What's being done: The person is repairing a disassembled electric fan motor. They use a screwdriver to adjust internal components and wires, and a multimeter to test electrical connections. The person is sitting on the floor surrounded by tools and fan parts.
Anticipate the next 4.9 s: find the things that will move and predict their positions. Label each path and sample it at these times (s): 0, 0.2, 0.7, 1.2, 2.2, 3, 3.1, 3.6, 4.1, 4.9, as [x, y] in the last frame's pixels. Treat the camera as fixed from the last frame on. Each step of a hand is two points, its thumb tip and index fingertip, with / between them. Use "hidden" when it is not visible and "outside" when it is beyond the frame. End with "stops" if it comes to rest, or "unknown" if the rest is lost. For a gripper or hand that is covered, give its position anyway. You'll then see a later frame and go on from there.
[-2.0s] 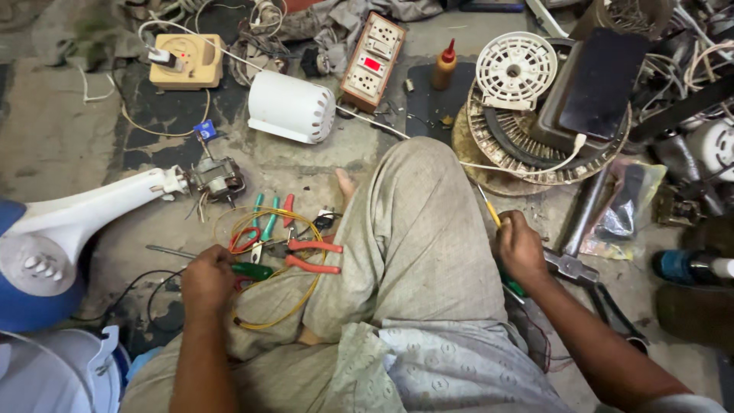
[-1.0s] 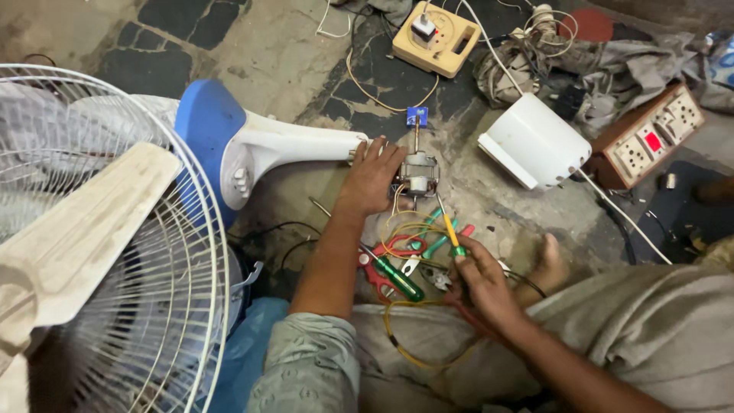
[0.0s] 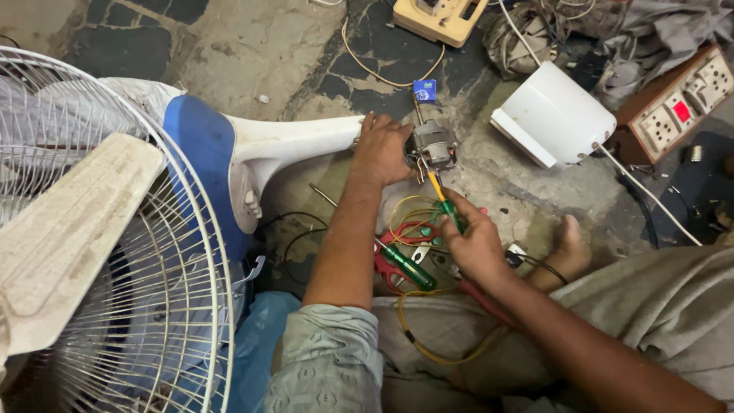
small green screwdriver with yellow shaft: [445, 204] [443, 207] [449, 198] [438, 190] [442, 203] [438, 209] [440, 211] [440, 208] [435, 216] [441, 219]
white and blue fan stand with exposed motor: [300, 140] [300, 140] [300, 149] [298, 150] [298, 157] [298, 158] [299, 157] [299, 156] [302, 158] [306, 160]
left hand: [416, 175]/[409, 128] [417, 177]/[408, 132] [427, 176]/[404, 137] [422, 172]/[405, 136] [421, 178]/[405, 138] [421, 180]/[406, 135] [425, 181]/[406, 134] [412, 177]/[407, 130] [406, 169]/[398, 157] [411, 164]/[408, 159]
right hand: [442, 219]/[447, 191] [440, 224]/[446, 195] [446, 213]/[446, 186] [438, 205]/[439, 180] [448, 199]/[433, 212] [442, 202]/[433, 217] [440, 204]/[440, 215] [438, 209]/[442, 212] [430, 210]/[435, 216] [437, 208]/[435, 207]

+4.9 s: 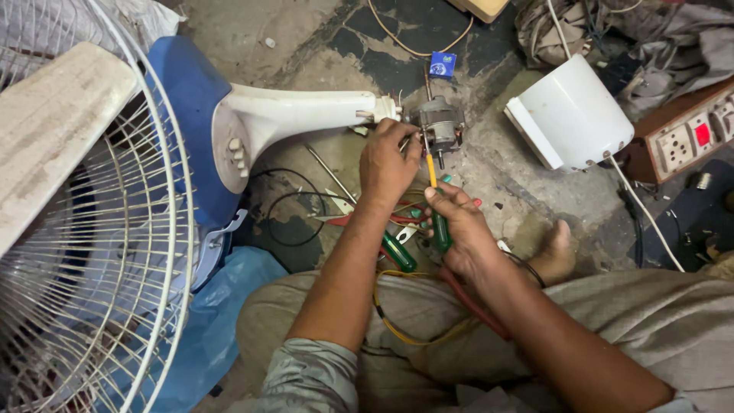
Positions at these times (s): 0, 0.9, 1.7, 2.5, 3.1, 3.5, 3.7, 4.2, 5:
small green screwdriver with yellow shaft: [436, 201] [437, 187] [440, 188] [439, 189] [442, 186] [446, 186] [446, 186] [441, 192] [436, 191]
right hand: [435, 189]/[432, 187] [445, 184]/[431, 189] [449, 189]/[432, 188] [443, 194]/[440, 187] [449, 186]/[440, 185] [458, 184]/[439, 185] [445, 187]/[444, 183] stops

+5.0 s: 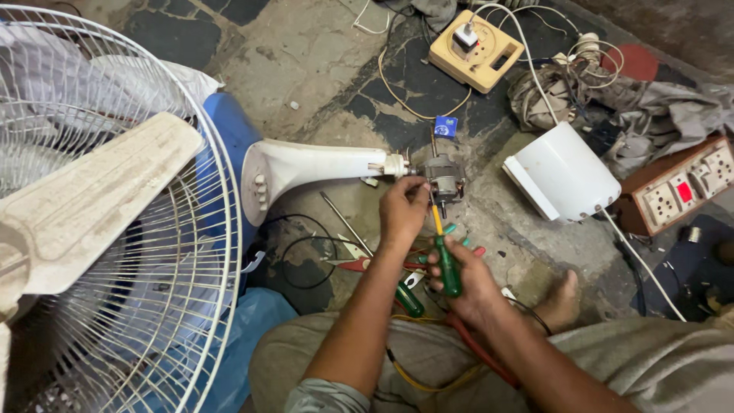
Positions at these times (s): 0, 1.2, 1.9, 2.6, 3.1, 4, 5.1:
small green screwdriver with yellow shaft: [440, 239] [435, 242] [450, 263] [518, 250] [513, 250] [506, 248] [505, 245]
left hand: [426, 187]/[424, 183] [424, 192]/[419, 190] [429, 192]/[414, 193] [428, 194]/[419, 197] [429, 205]/[417, 205] stops
right hand: [449, 239]/[437, 245] [438, 231]/[424, 238] [433, 234]/[432, 226] [515, 259]/[515, 230] [514, 258]/[512, 233] [509, 259]/[505, 235] [510, 255]/[503, 234]

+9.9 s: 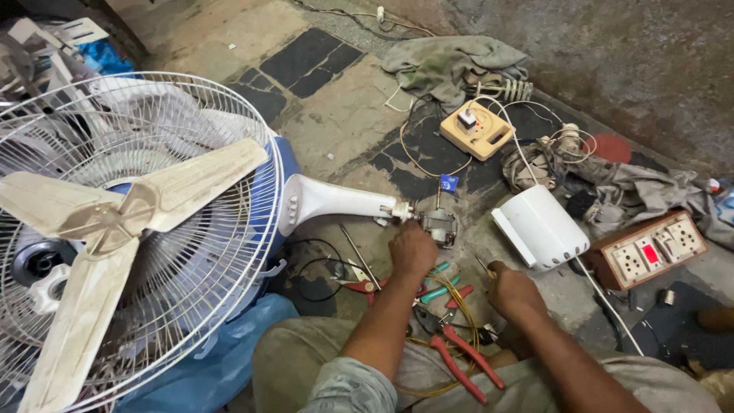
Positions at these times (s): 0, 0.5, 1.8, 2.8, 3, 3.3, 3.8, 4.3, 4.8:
small green screwdriver with yellow shaft: [492, 274] [492, 274] [492, 271] [482, 278] [481, 282] [492, 293] stops
long green-handled screwdriver: [372, 276] [372, 276] [372, 276] [372, 276] [372, 276] [372, 276] [372, 276] [372, 276] [374, 299]
left hand: [425, 236]/[417, 230] [424, 233]/[418, 228] [424, 253]/[414, 256] [376, 241]/[372, 241] [378, 244]/[372, 241] [362, 234]/[352, 227] [367, 245]/[356, 231] [376, 272]/[378, 265] [371, 287]/[371, 279]
right hand: [492, 282]/[491, 267] [496, 281]/[492, 266] [493, 278]/[490, 264] [489, 299]/[481, 275] [488, 306]/[479, 279] [465, 309]/[458, 287] [447, 350]/[442, 318] [456, 361]/[447, 324] [450, 386]/[446, 339]

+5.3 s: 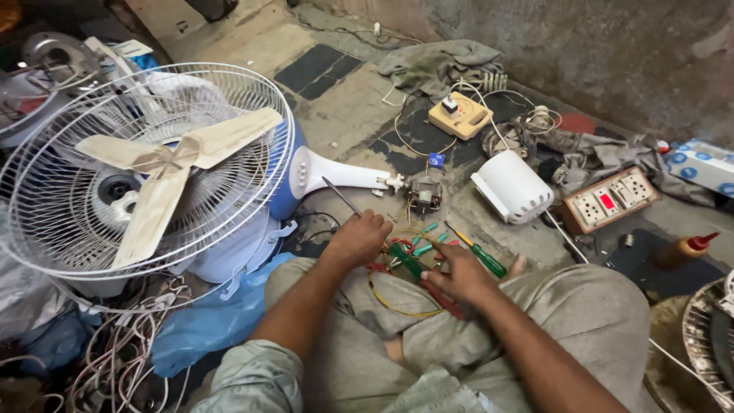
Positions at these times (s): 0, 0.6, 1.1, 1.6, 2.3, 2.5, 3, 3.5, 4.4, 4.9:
long green-handled screwdriver: [382, 235] [561, 166] [526, 172] [511, 184] [505, 184] [505, 182] [495, 200] [502, 191] [505, 185] [493, 186]
red-handled pliers: [437, 291] [444, 270] stops
coil of yellow wire: [407, 273] [407, 273] [407, 273] [407, 273] [407, 273] [407, 273] [407, 273] [416, 248] stops
left hand: [379, 241]/[383, 231] [407, 220]/[406, 196] [425, 213]/[418, 170] [430, 195]/[411, 163] [420, 202]/[404, 170] [419, 206]/[404, 179] [418, 202]/[410, 189] [447, 232]/[449, 215] [273, 261]/[270, 252] [275, 267]/[285, 269]
right hand: [427, 277]/[435, 242] [524, 227]/[533, 227] [515, 240]/[521, 243] [506, 244]/[514, 251] [505, 244]/[517, 249] [504, 244]/[518, 247] [504, 249]/[521, 244] [508, 244]/[524, 242] [499, 237]/[510, 244] [492, 234]/[503, 241]

